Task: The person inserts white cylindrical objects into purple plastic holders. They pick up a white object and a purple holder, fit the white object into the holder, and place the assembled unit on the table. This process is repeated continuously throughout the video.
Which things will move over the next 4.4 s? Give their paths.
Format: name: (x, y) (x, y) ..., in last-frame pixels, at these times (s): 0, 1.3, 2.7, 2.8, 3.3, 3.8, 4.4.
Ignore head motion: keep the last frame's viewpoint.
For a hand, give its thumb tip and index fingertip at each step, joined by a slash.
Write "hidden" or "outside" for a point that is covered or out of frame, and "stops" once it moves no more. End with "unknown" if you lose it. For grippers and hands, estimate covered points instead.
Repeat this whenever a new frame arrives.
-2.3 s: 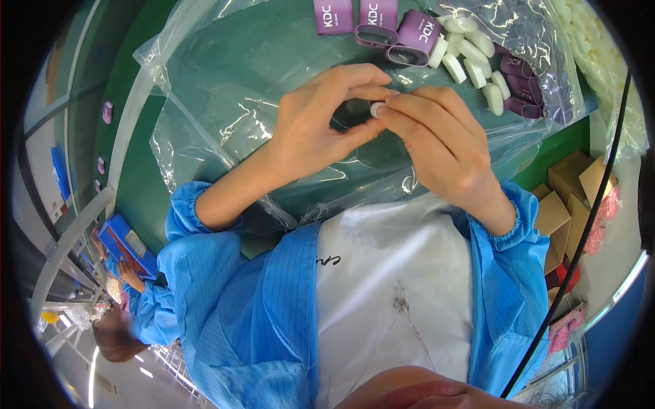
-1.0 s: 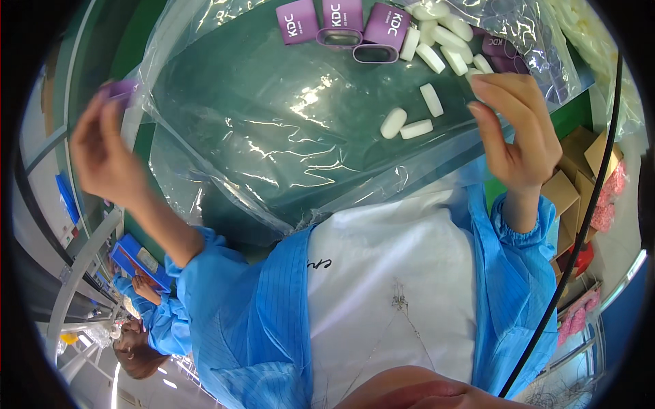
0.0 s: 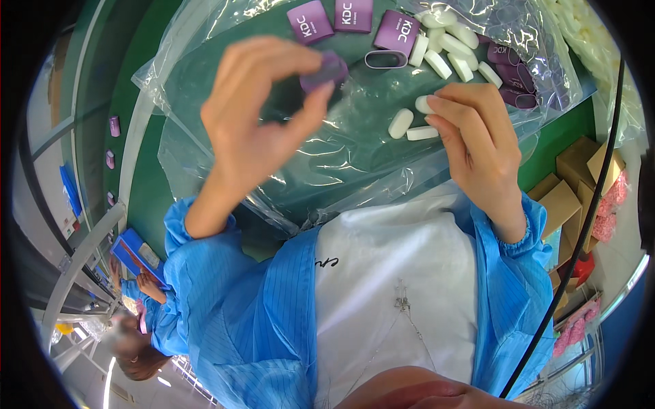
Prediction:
purple KDC holder: (323, 73) (366, 137) (122, 128) stops
purple KDC holder: (385, 59) (385, 59) (366, 88) (372, 97) (366, 106) (384, 107) (383, 108)
white oval insert: (425, 104) (375, 137) hidden hidden hidden hidden hidden
white oval insert: (422, 133) hidden (423, 128) (422, 127) (379, 107) (380, 112) (382, 114)
left hand: (326, 89)/(325, 65) (374, 144)/(377, 123) (372, 104)/(407, 68) (367, 108)/(379, 72) (382, 120)/(382, 93) (384, 118)/(392, 94) (382, 122)/(388, 97)
right hand: (438, 126)/(433, 105) (410, 156)/(398, 129) (440, 149)/(430, 129) (438, 146)/(428, 127) (398, 120)/(394, 105) (403, 131)/(394, 106) (413, 137)/(404, 106)

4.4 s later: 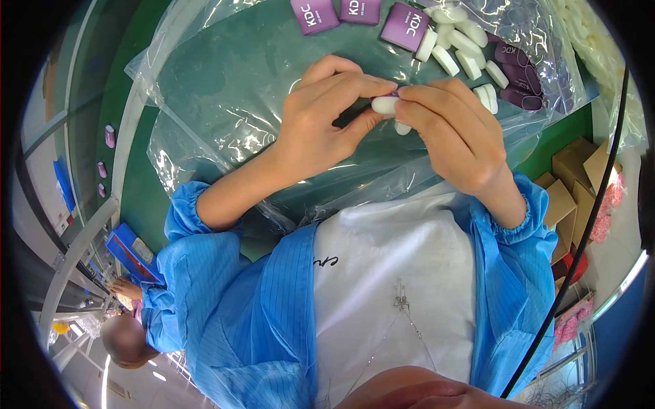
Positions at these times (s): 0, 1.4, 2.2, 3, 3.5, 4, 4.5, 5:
purple KDC holder: (390, 96) (101, 178) stops
purple KDC holder: (315, 13) (315, 13) (374, 89) (388, 99) (388, 100) (387, 104) (390, 104) (110, 84)
white oval insert: (403, 127) (395, 128) (404, 109) (380, 101) (385, 105) (383, 105) (385, 109) hidden
left hand: (383, 113)/(391, 87) (97, 95)/(88, 86) (366, 103)/(371, 68) (379, 109)/(390, 82) (385, 113)/(395, 88) (383, 113)/(393, 87) (373, 111)/(382, 78) (104, 84)/(102, 78)
right hand: (414, 129)/(408, 96) (414, 146)/(402, 121) (410, 121)/(415, 104) (409, 128)/(401, 98) (415, 130)/(406, 99) (405, 129)/(394, 101) (413, 126)/(417, 104) (461, 72)/(475, 69)

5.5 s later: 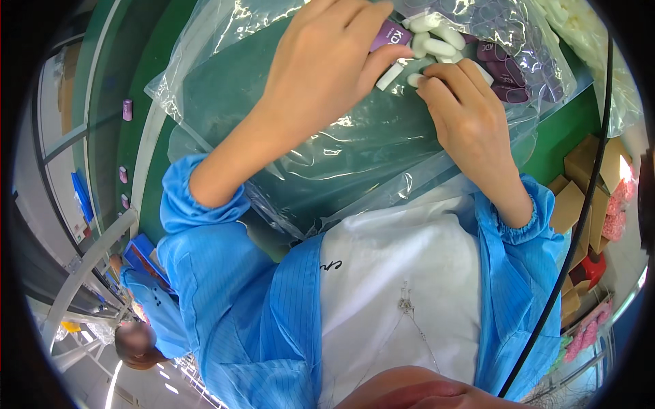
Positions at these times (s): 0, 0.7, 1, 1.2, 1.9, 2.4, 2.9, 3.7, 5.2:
purple KDC holder: (391, 37) (379, 106) (382, 108) (386, 108) (399, 110) (303, 84) (123, 171) stops
purple KDC holder: (351, 23) (351, 23) (351, 23) (351, 23) (351, 23) (351, 23) (351, 23) (384, 80) (377, 95)
white oval insert: (417, 80) (385, 105) (381, 107) (385, 108) (396, 112) (304, 83) hidden hidden hidden
white oval insert: (391, 75) (391, 75) (391, 75) (391, 75) (391, 75) (391, 75) (401, 72) (426, 83) (379, 98)
left hand: (378, 57)/(383, 23) (385, 114)/(384, 88) (389, 114)/(385, 92) (392, 115)/(388, 94) (395, 119)/(395, 96) (286, 84)/(278, 59) (115, 106)/(108, 101) (379, 98)/(382, 69) (376, 109)/(376, 91)
right hand: (435, 102)/(428, 87) (406, 130)/(398, 102) (408, 131)/(397, 103) (410, 130)/(398, 104) (427, 133)/(415, 108) (427, 105)/(433, 86) (406, 88)/(407, 77) (422, 102)/(432, 90) (397, 123)/(379, 97)

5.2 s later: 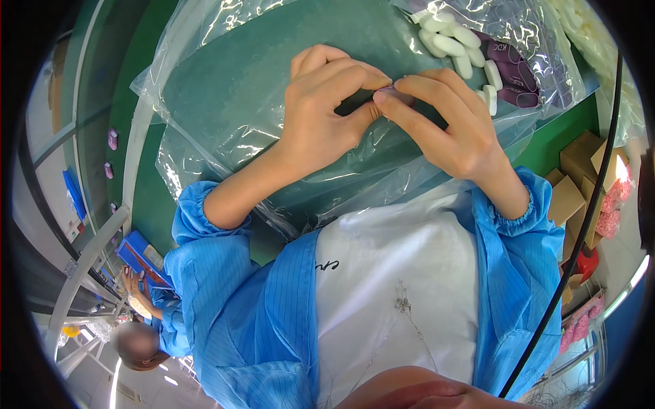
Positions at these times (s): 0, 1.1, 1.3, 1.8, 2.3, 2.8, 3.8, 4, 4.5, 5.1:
purple KDC holder: (389, 93) (113, 71) (113, 99) (100, 191) stops
purple KDC holder: hidden hidden hidden hidden (431, 10) (383, 114) (345, 146) (343, 147) (346, 157) (386, 163)
white oval insert: hidden (480, 106) (478, 105) (458, 96) (453, 84) (426, 125) (400, 95) (395, 102) (375, 116) (377, 116)
left hand: (382, 104)/(383, 86) (111, 78)/(108, 63) (106, 100)/(104, 91) (397, 11)/outside (382, 27)/outside (374, 122)/(383, 98) (404, 119)/(395, 106) (403, 124)/(392, 109) (385, 128)/(379, 110) (378, 119)/(374, 106)
right hand: (404, 121)/(389, 94) (490, 106)/(495, 94) (484, 108)/(495, 100) (453, 104)/(464, 90) (442, 98)/(452, 78) (438, 132)/(435, 112) (415, 95)/(408, 95) (408, 100)/(398, 100) (388, 122)/(386, 119) (393, 121)/(389, 114)

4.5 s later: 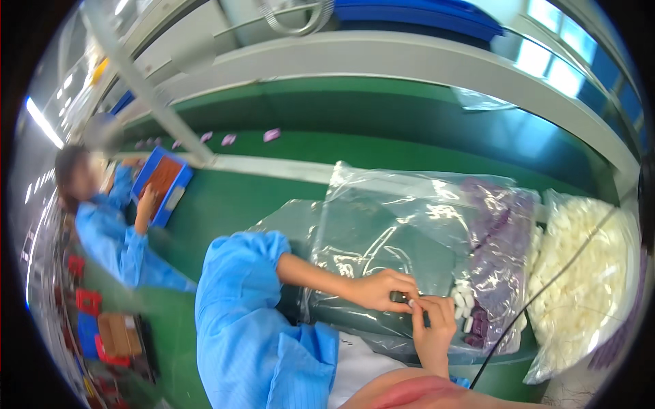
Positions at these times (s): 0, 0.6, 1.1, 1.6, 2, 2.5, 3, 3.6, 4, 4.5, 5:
purple KDC holder: (407, 301) (414, 311) (416, 309) (419, 309) (417, 311) (419, 303) (400, 170) (338, 163) stops
white oval insert: (411, 304) (411, 305) (415, 305) (419, 305) (417, 311) (415, 306) (399, 168) hidden hidden hidden hidden
clear plastic bag: (420, 256) (420, 256) (420, 256) (420, 256) (420, 256) (420, 256) (420, 256) (423, 284) (421, 279) (416, 275) (409, 288)
left hand: (408, 313)/(414, 303) (407, 308)/(413, 300) (406, 301)/(414, 297) (408, 307)/(415, 304) (407, 312)/(413, 309) (407, 309)/(416, 301) (386, 173)/(397, 160) (418, 229)/(417, 226) (458, 238)/(479, 218) (457, 162)/(463, 152) (474, 286)/(484, 281)
right hand: (415, 310)/(419, 307) (417, 311)/(419, 306) (419, 312)/(417, 304) (420, 316)/(422, 310) (420, 321)/(422, 314) (417, 317)/(423, 310) (417, 314)/(429, 305) (490, 316)/(500, 312) (492, 298)/(499, 299) (530, 298)/(530, 307) (499, 314)/(508, 308)

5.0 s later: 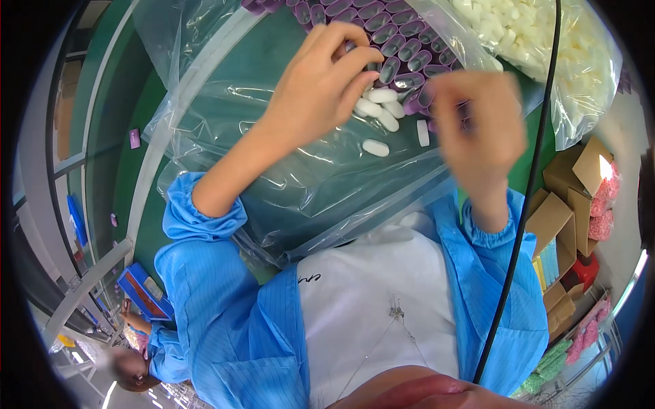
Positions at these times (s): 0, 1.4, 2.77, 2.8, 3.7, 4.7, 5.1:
purple KDC holder: hidden (307, 138) (307, 136) (307, 136) (184, 103) (128, 145) (128, 145)
clear plastic bag: (327, 133) (327, 133) (327, 133) (327, 133) (327, 133) (304, 118) (306, 127)
left hand: (370, 77)/(374, 63) (321, 148)/(304, 105) (323, 143)/(311, 111) (323, 143)/(310, 111) (192, 110)/(183, 96) (235, 162)/(202, 138) (219, 181)/(206, 165)
right hand: (440, 87)/(446, 72) (338, 142)/(319, 130) (338, 152)/(315, 134) (338, 152)/(315, 133) (388, 134)/(381, 118) (446, 77)/(450, 44) (394, 116)/(408, 76)

